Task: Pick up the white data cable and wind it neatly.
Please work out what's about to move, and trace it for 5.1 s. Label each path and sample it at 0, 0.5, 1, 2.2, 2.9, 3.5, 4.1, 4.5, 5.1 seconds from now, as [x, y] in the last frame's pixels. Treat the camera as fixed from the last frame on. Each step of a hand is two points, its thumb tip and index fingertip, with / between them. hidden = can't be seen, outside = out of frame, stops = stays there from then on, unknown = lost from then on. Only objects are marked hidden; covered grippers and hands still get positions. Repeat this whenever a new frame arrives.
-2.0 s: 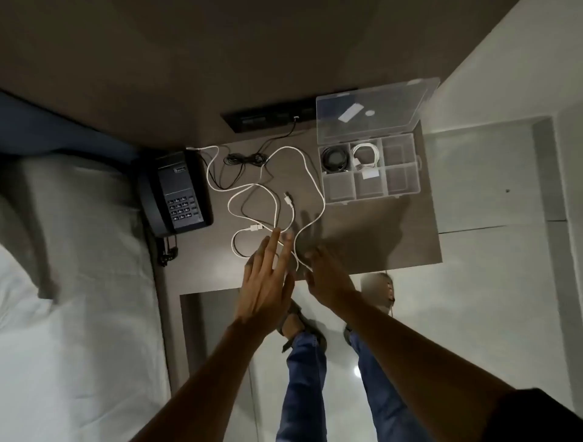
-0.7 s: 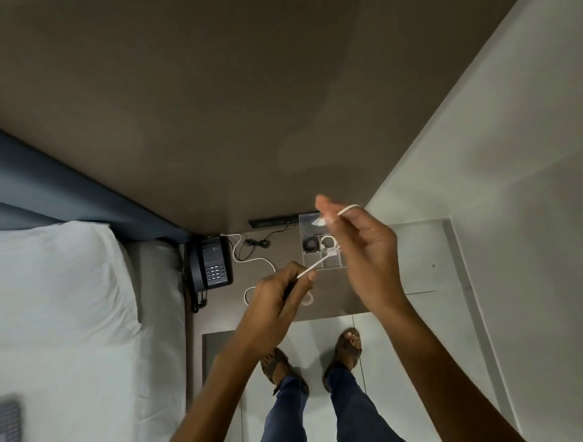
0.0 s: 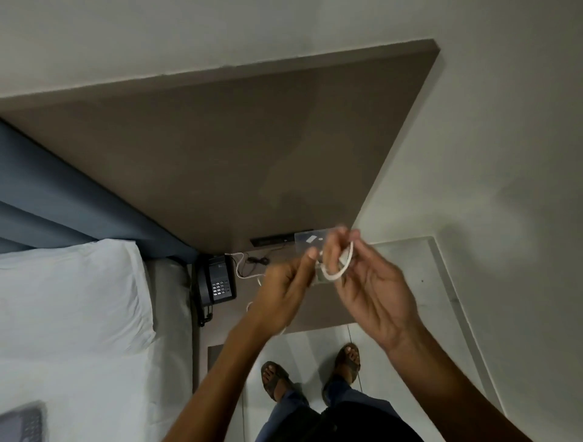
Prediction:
white data cable: [338, 264] [317, 272] [353, 226] [351, 234] [305, 306] [327, 280] [320, 281] [310, 287] [319, 285]
left hand: [313, 254]/[309, 290] [319, 229]/[291, 250] [319, 249]/[308, 273] [322, 265]/[325, 291] [315, 259]/[305, 256] [310, 281]/[322, 284] [308, 286]/[316, 296] [313, 291]/[319, 304] [312, 292]/[318, 293]
right hand: [343, 243]/[335, 238] [323, 271]/[305, 283] [351, 231]/[336, 241] [364, 221]/[349, 215] [314, 300]/[310, 334] [339, 262]/[336, 289] [330, 269]/[322, 293] [322, 273]/[300, 286] [331, 271]/[314, 284]

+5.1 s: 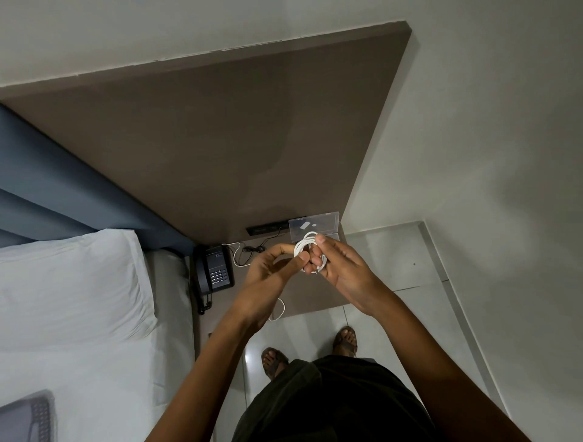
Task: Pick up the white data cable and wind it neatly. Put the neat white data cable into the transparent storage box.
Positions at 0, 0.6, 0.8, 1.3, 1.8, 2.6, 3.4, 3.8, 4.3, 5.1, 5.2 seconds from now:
white data cable: [310, 252] [313, 261] [311, 263] [319, 259] [320, 263] [294, 264] [348, 218] [342, 227] [339, 229] [334, 230] [334, 230]
left hand: [303, 257]/[308, 258] [310, 268]/[306, 260] [305, 271]/[296, 252] [305, 262]/[304, 245] [312, 268]/[302, 254] [294, 276]/[276, 263] [326, 244]/[325, 240] stops
right hand: [320, 237]/[305, 250] [323, 240]/[315, 260] [317, 243]/[308, 265] [324, 240]/[312, 262] [319, 233]/[328, 268] [302, 240]/[295, 262] [342, 236]/[338, 238] [340, 238]/[337, 238] [339, 242]/[341, 241] stops

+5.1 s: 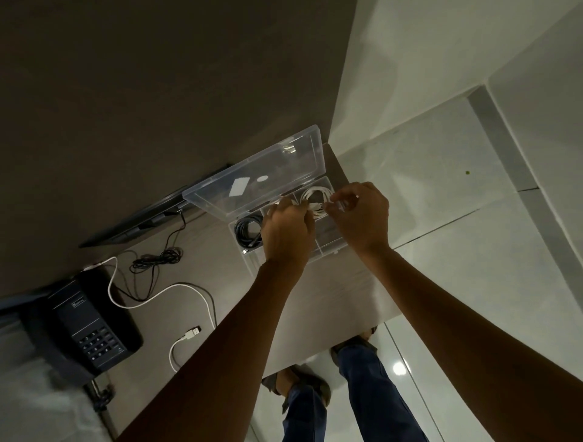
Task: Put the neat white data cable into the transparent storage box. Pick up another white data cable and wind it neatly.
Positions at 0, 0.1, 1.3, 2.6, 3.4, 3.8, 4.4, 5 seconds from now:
left hand: [308, 205]/[302, 202] [307, 202]/[299, 202] [212, 275]/[208, 273] unknown
right hand: [327, 201]/[336, 196] [325, 200]/[337, 194] [308, 225]/[322, 215] unknown

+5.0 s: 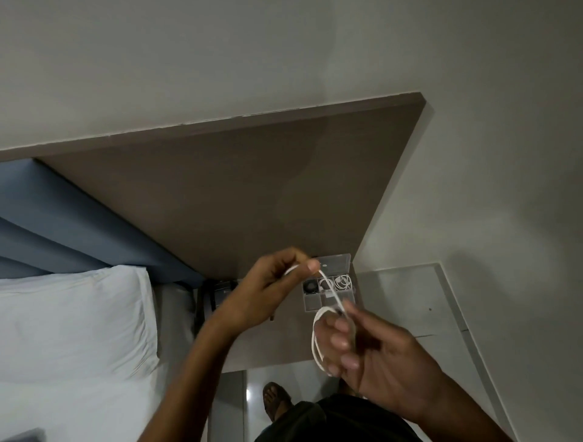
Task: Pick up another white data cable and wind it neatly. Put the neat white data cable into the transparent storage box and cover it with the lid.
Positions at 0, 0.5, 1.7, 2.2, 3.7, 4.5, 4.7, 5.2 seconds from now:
white data cable: [330, 328] [326, 305] [319, 330] [353, 317] [343, 296] stops
left hand: [314, 264]/[316, 278] [304, 326]/[311, 321] [305, 325]/[323, 300] [346, 311]/[350, 305] [344, 306]/[344, 300] [338, 292]/[339, 280] stops
right hand: [333, 302]/[324, 332] [319, 305]/[300, 299] [313, 310]/[315, 340] [357, 303]/[349, 319] [343, 299]/[347, 283] [346, 296]/[349, 287] [347, 294]/[349, 292] [346, 295]/[350, 293]

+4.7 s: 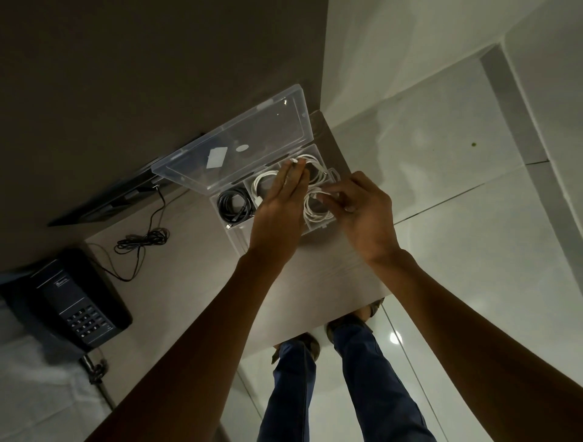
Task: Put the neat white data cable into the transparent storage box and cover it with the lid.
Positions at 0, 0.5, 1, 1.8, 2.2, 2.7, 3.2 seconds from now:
transparent storage box with hinged lid: [264, 184] [264, 184] [264, 184] [264, 184] [274, 200] [276, 206] [275, 210]
left hand: [300, 199]/[298, 172] [307, 199]/[302, 168] [296, 195]/[297, 176] [289, 189]/[285, 173] [264, 203]/[256, 194] [276, 262]/[290, 233] [264, 257]/[260, 218]
right hand: [326, 198]/[328, 191] [323, 199]/[331, 191] [328, 204]/[327, 189] [321, 212]/[318, 190] [328, 209]/[321, 189] [348, 218]/[337, 191] [324, 236]/[311, 211]

